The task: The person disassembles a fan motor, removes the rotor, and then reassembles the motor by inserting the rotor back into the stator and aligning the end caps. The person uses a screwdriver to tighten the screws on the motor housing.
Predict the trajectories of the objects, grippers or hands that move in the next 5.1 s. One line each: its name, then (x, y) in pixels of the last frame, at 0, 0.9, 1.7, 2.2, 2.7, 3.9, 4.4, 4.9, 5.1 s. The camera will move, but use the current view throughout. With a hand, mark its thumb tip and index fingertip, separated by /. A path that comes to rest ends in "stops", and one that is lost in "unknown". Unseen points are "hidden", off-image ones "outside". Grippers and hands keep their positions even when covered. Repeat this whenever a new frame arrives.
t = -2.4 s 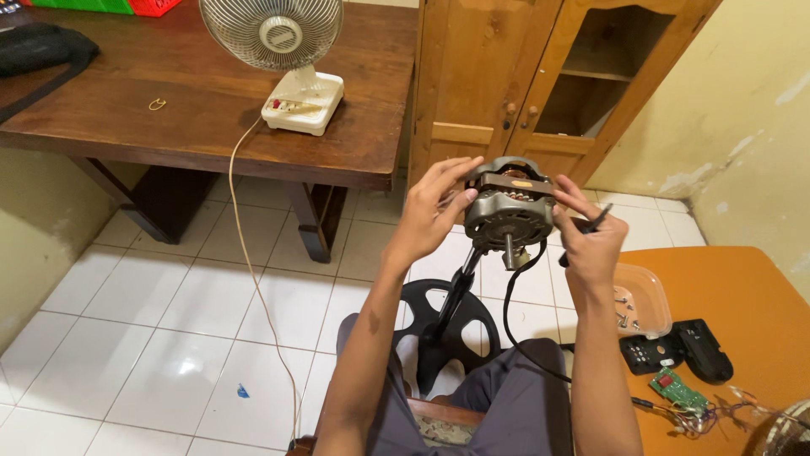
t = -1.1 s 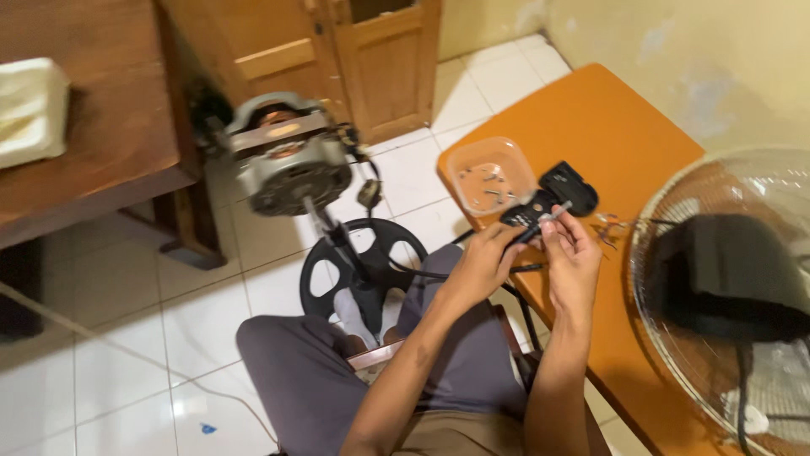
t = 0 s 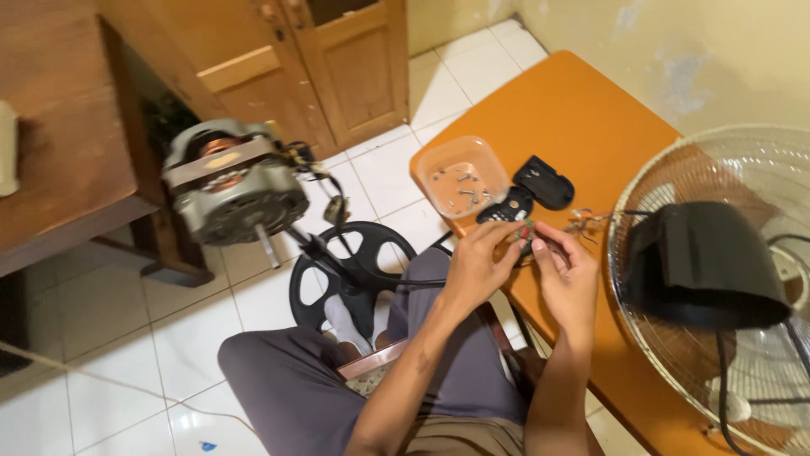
grey metal fan motor: (233, 181) (502, 152) (513, 139) (507, 142) (503, 147) (498, 150) (503, 154) stops
black-handled screwdriver: (533, 243) (658, 344) stops
left hand: (522, 243)/(520, 222) (466, 152)/(462, 120) (505, 166)/(478, 155) (498, 178)/(468, 125) (472, 171)/(464, 113) (498, 166)/(493, 102) (498, 170)/(493, 105) (507, 174)/(493, 103) (509, 172)/(495, 105)
right hand: (536, 244)/(538, 225) (461, 197)/(551, 143) (547, 170)/(548, 121) (524, 179)/(548, 126) (462, 200)/(554, 145) (488, 209)/(525, 108) (497, 209)/(531, 107) (508, 211)/(534, 112) (501, 210)/(537, 120)

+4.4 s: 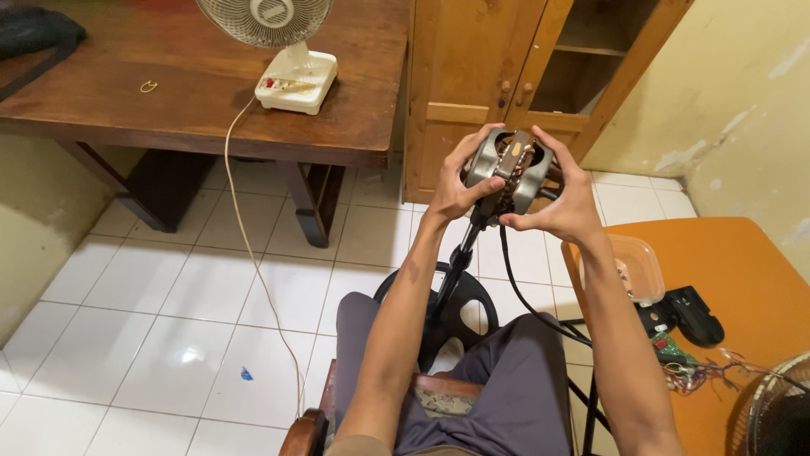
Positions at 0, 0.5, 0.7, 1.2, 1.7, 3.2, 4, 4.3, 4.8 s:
left hand: (504, 185)/(499, 126) (512, 189)/(500, 125) (514, 187)/(502, 126) (515, 189)/(501, 126) (516, 190)/(500, 122) (493, 184)/(497, 126) (473, 156)/(492, 124) (481, 156)/(492, 121) (480, 158)/(491, 124)
right hand: (503, 222)/(534, 129) (513, 224)/(538, 134) (507, 223)/(540, 141) (515, 225)/(538, 143) (518, 225)/(536, 143) (514, 208)/(551, 136) (504, 213)/(538, 135) (513, 215)/(540, 134) (513, 219)/(539, 137)

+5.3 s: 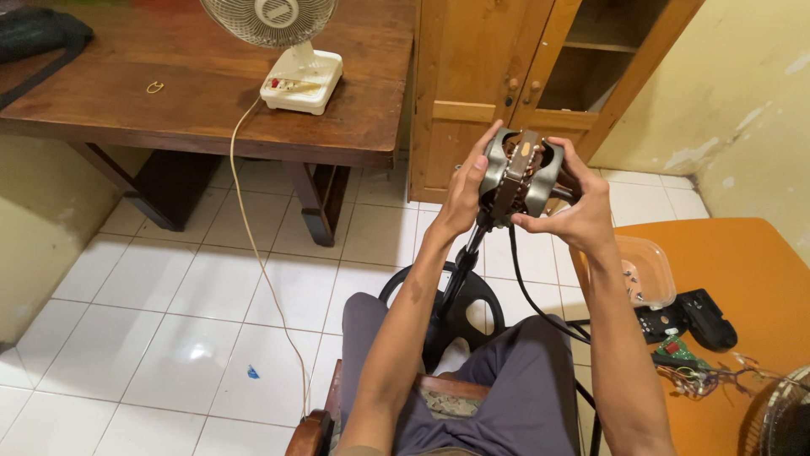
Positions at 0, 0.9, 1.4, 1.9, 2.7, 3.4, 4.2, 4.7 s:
left hand: (480, 158)/(496, 126) (508, 205)/(486, 144) (492, 184)/(483, 145) (479, 188)/(482, 145) (485, 192)/(482, 147) (506, 229)/(487, 149) (506, 231)/(482, 147) (530, 216)/(482, 147)
right hand: (514, 222)/(545, 141) (510, 218)/(542, 137) (511, 224)/(540, 144) (541, 213)/(574, 140) (523, 217)/(548, 139) (518, 213)/(543, 135) (512, 208)/(539, 132) (497, 209)/(541, 132)

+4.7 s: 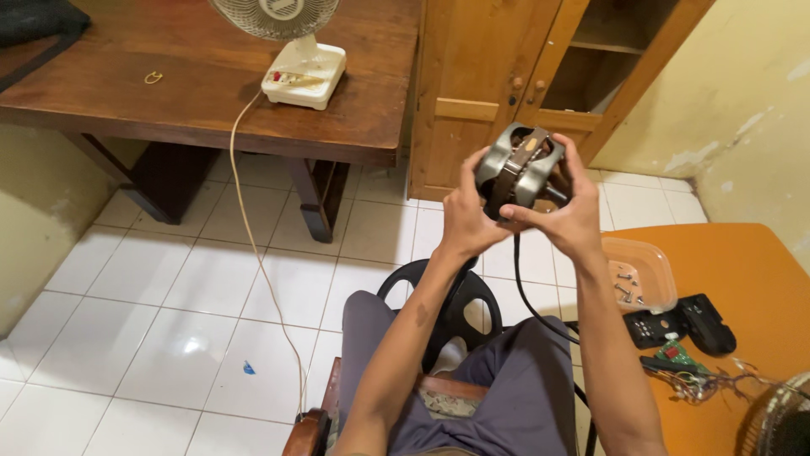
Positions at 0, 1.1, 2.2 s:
left hand: (534, 219)/(486, 147) (493, 166)/(479, 133) (461, 129)/(481, 133)
right hand: (501, 211)/(548, 134) (519, 193)/(541, 138) (515, 191)/(549, 155)

